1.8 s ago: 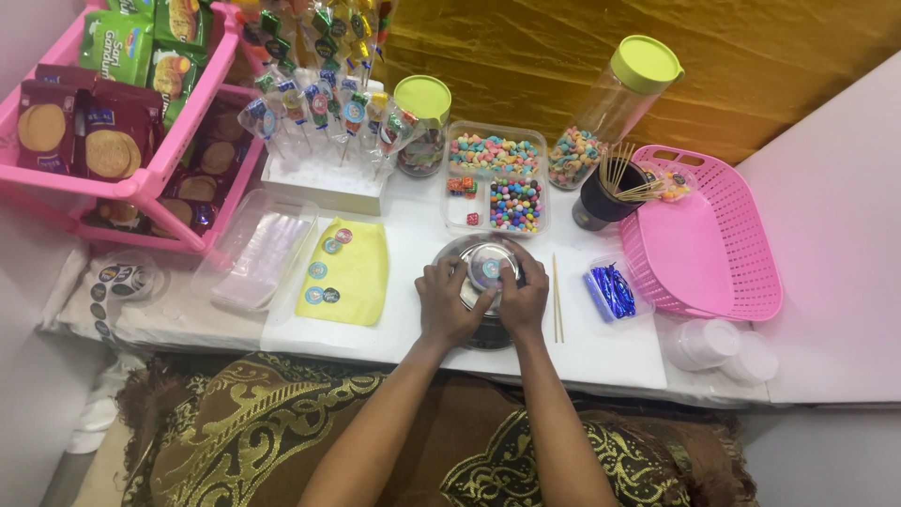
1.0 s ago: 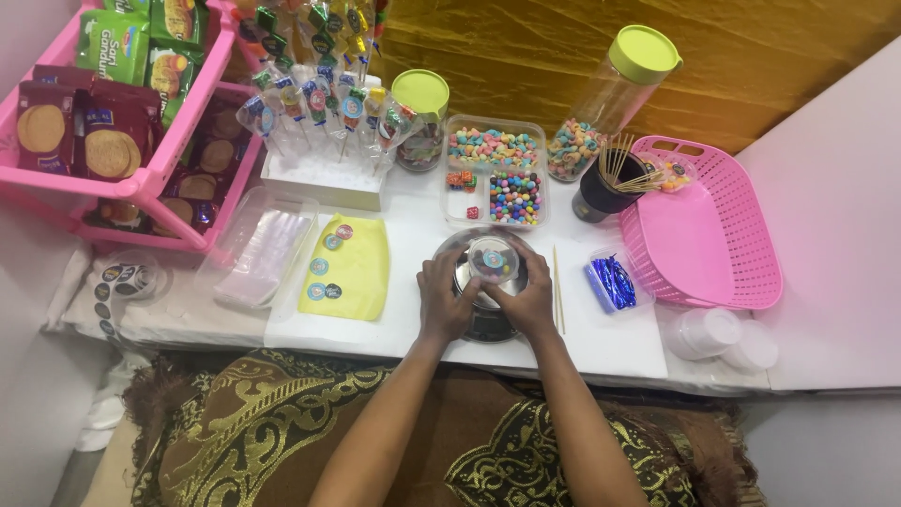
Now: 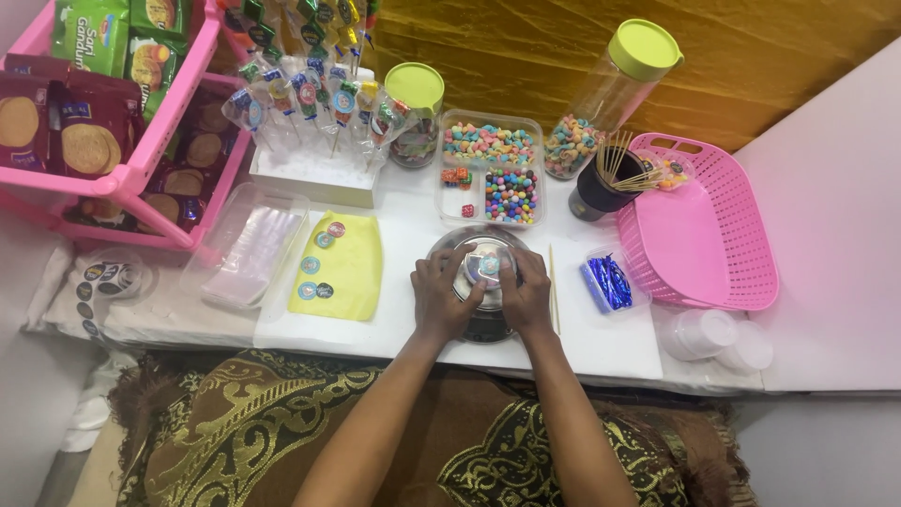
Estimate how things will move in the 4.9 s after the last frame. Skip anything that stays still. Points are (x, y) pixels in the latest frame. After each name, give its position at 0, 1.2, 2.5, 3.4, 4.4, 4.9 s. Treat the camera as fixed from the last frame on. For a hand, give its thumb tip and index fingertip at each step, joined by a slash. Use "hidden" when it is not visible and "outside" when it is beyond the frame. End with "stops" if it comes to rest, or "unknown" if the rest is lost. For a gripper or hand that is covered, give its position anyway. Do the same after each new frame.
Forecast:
small candy cup with blue sticker on lid: (487, 266) (491, 263) (496, 263) (713, 224) (703, 196) (703, 196)
left hand: (488, 284)/(475, 244) (494, 279)/(480, 244) (499, 282)/(479, 249) (492, 302)/(476, 258) (489, 357)/(477, 319) (483, 332)/(472, 303)
right hand: (505, 264)/(500, 253) (496, 233)/(496, 227) (522, 231)/(516, 226) (740, 234)/(738, 233) (749, 248)/(773, 236) (781, 248)/(793, 240)

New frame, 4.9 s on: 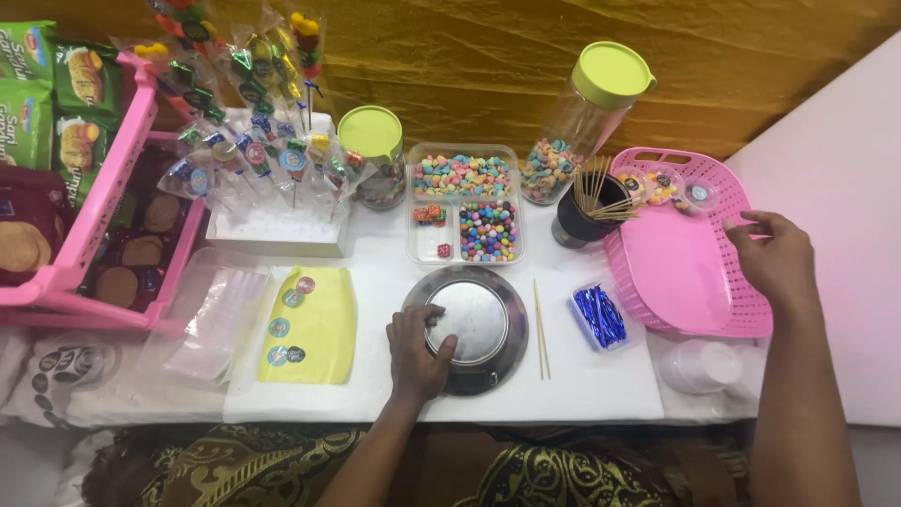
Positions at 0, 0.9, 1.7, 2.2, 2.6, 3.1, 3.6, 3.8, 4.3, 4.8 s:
clear plastic cup with hinged lid: (718, 366) (687, 338) (721, 334) (481, 283) (446, 290) stops
pair of wooden skewers: (541, 328) (541, 328) (541, 328) (541, 328) (541, 328) (541, 328) (512, 297) (509, 294) (511, 297) (523, 282)
left hand: (455, 339)/(443, 311) (454, 303)/(436, 290) (448, 307)/(435, 292) (474, 333)/(445, 291) (458, 326)/(423, 273) (460, 314)/(432, 273) (458, 320)/(438, 278) stops
right hand: (732, 231)/(743, 223) (674, 341)/(701, 321) (706, 340)/(751, 321) (505, 298)/(504, 254) (470, 310)/(459, 273) (467, 292)/(465, 263) (516, 287)/(528, 283) (515, 288)/(528, 293) (524, 271)/(531, 259) (545, 264)/(552, 257)

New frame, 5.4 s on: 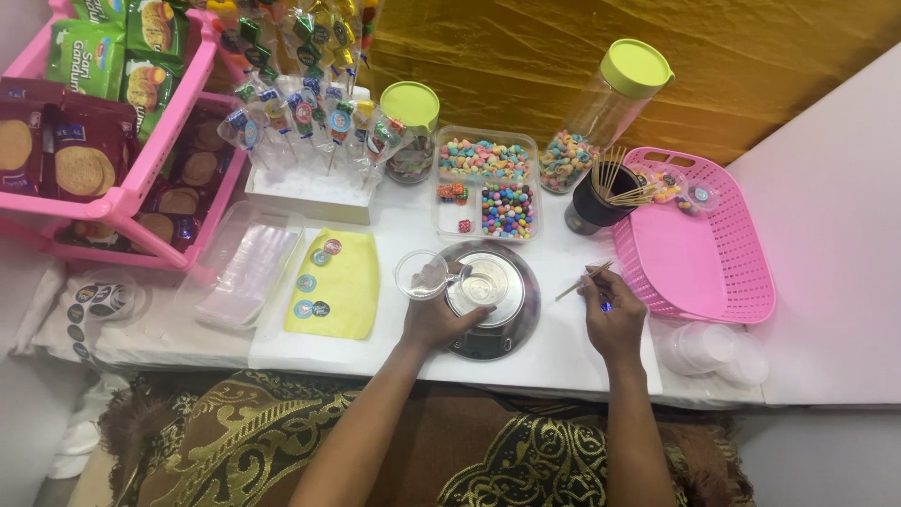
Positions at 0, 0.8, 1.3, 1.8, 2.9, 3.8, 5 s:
pair of wooden skewers: (584, 280) (583, 289) (557, 278) (552, 269) (571, 246) (591, 285) (547, 212)
right hand: (586, 278)/(589, 270) (587, 290)/(591, 286) (562, 270)/(563, 262) (553, 252)/(565, 250) (581, 238)/(583, 226) (598, 283)/(600, 282) (539, 211)/(540, 210)

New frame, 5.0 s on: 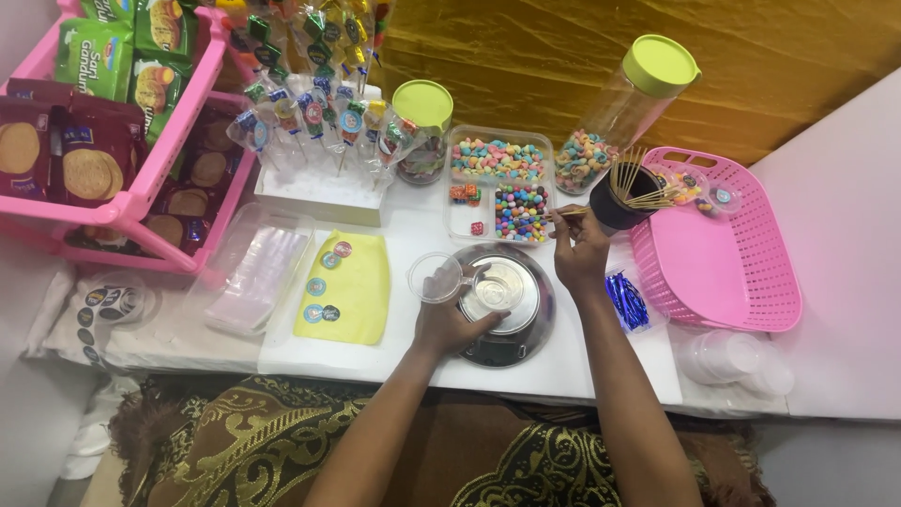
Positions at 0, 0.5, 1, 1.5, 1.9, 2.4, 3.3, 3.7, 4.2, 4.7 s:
pair of wooden skewers: (563, 214) (563, 216) (568, 215) (570, 215) (585, 219) (542, 285) (582, 222) (561, 214) (581, 217) (559, 285)
right hand: (554, 213)/(556, 211) (561, 213)/(561, 212) (567, 214)/(569, 212) (566, 213)/(570, 212) (591, 217)/(600, 217) (548, 284)/(554, 281) (583, 220)/(591, 219) (560, 212)/(564, 213) (582, 213)/(588, 212) (574, 285)/(578, 285)

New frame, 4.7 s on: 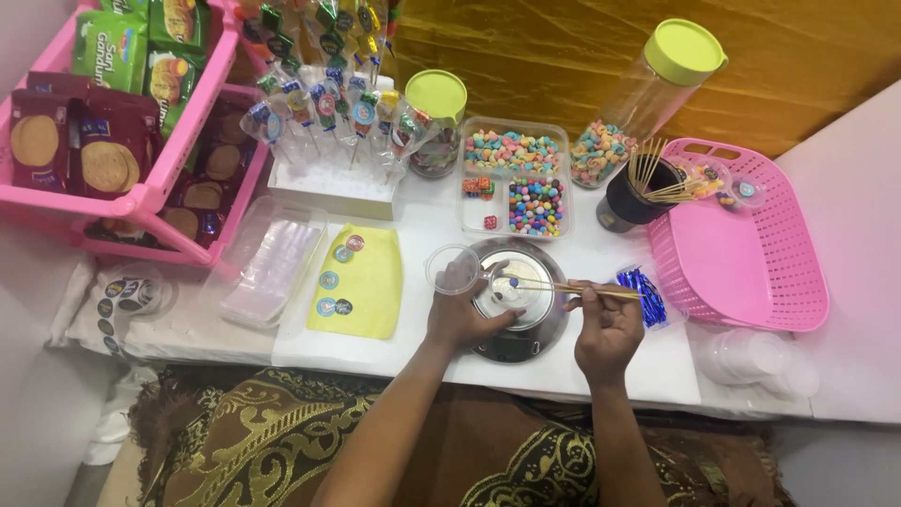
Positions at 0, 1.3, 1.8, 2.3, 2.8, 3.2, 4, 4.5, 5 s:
pair of wooden skewers: (574, 289) (588, 228) (576, 214) (582, 215) (581, 283) (558, 284) (560, 286) (591, 283) (594, 225)
right hand: (591, 289)/(595, 289) (593, 224)/(597, 223) (575, 212)/(579, 211) (589, 213)/(594, 211) (598, 282)/(605, 280) (567, 286)/(570, 286) (569, 288)/(574, 287) (606, 284)/(615, 282) (598, 220)/(603, 220)

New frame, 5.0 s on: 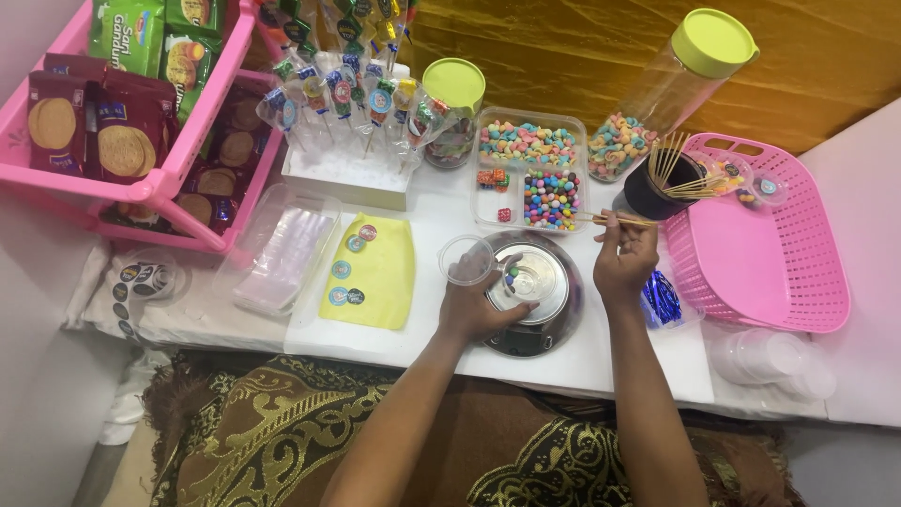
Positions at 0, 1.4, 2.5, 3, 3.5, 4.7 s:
pair of wooden skewers: (611, 220) (593, 212) (599, 216) (595, 218) (614, 216) (568, 276)
right hand: (615, 215)/(620, 214) (592, 211)/(596, 215) (596, 211)/(600, 216) (588, 214)/(592, 219) (619, 214)/(627, 216) (575, 273)/(580, 278)

